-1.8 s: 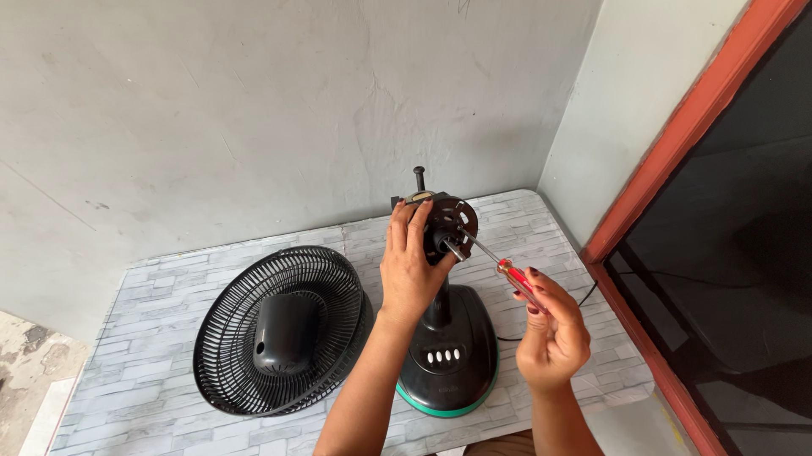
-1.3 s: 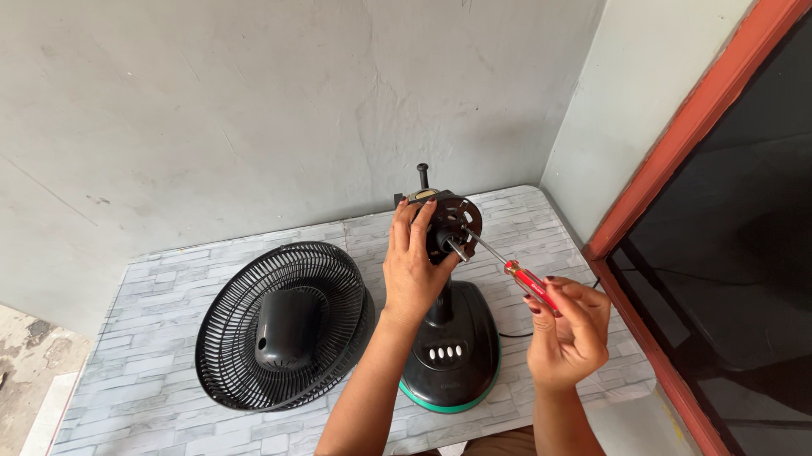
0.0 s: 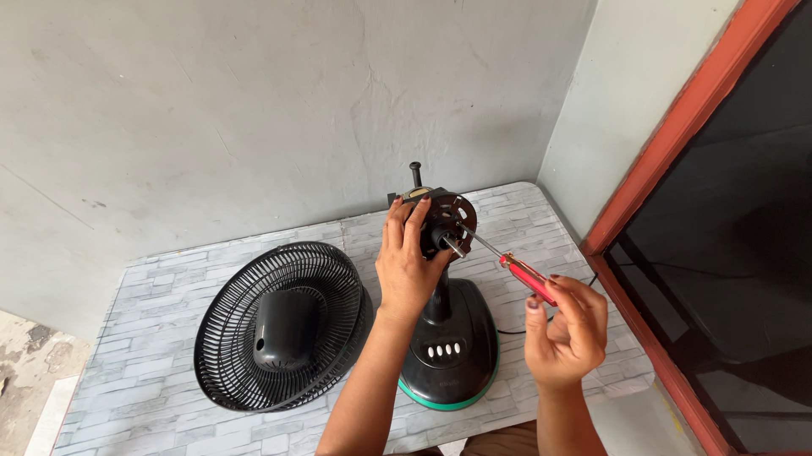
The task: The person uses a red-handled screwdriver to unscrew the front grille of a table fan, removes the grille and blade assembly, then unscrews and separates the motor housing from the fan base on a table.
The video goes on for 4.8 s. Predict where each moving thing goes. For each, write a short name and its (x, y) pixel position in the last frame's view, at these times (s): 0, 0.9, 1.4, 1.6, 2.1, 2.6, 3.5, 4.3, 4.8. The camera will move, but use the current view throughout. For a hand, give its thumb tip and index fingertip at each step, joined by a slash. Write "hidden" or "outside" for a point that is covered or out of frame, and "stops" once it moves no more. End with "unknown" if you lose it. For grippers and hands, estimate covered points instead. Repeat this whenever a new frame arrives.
left hand: (453, 249)/(425, 199) (456, 251)/(425, 201) (455, 250)/(425, 200) (458, 245)/(424, 201) (458, 246)/(425, 201) (456, 246)/(423, 202) (459, 270)/(491, 258) (442, 251)/(459, 229) (444, 250)/(462, 231)
right hand: (533, 297)/(548, 283) (543, 293)/(553, 287) (552, 295)/(565, 279) (551, 294)/(561, 283) (558, 294)/(572, 277) (559, 297)/(569, 283) (563, 295)/(573, 280) (566, 298)/(576, 279) (557, 295)/(565, 281)

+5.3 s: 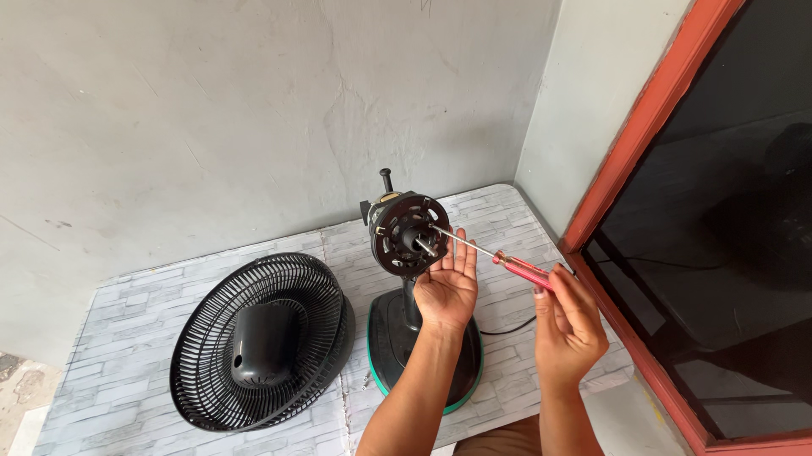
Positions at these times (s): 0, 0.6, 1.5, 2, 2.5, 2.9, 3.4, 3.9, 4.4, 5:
red-handled screwdriver: (500, 258) (500, 259) (497, 248) (497, 245) (501, 246) (497, 245) (499, 243) (498, 247) (492, 243) (490, 241)
right hand: (539, 291)/(552, 275) (537, 292)/(549, 277) (541, 280)/(552, 266) (540, 270)/(551, 253) (543, 268)/(554, 259) (529, 268)/(539, 261) (533, 266)/(546, 248) (531, 268)/(566, 249) (525, 265)/(542, 250) (528, 263)/(543, 242)

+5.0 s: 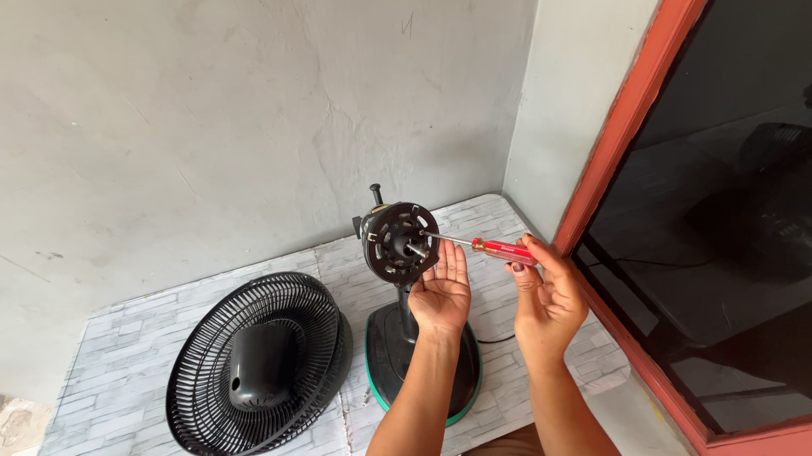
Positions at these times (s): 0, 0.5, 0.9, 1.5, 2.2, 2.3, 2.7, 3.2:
red-handled screwdriver: (480, 246) (481, 247) (483, 243) (481, 245) (483, 247) (485, 246) (488, 248) (520, 264)
right hand: (517, 264)/(530, 243) (510, 262)/(525, 251) (517, 262)/(533, 240) (520, 263)/(531, 245) (521, 268)/(532, 248) (522, 268)/(534, 247) (523, 269)/(532, 258) (554, 270)/(567, 254)

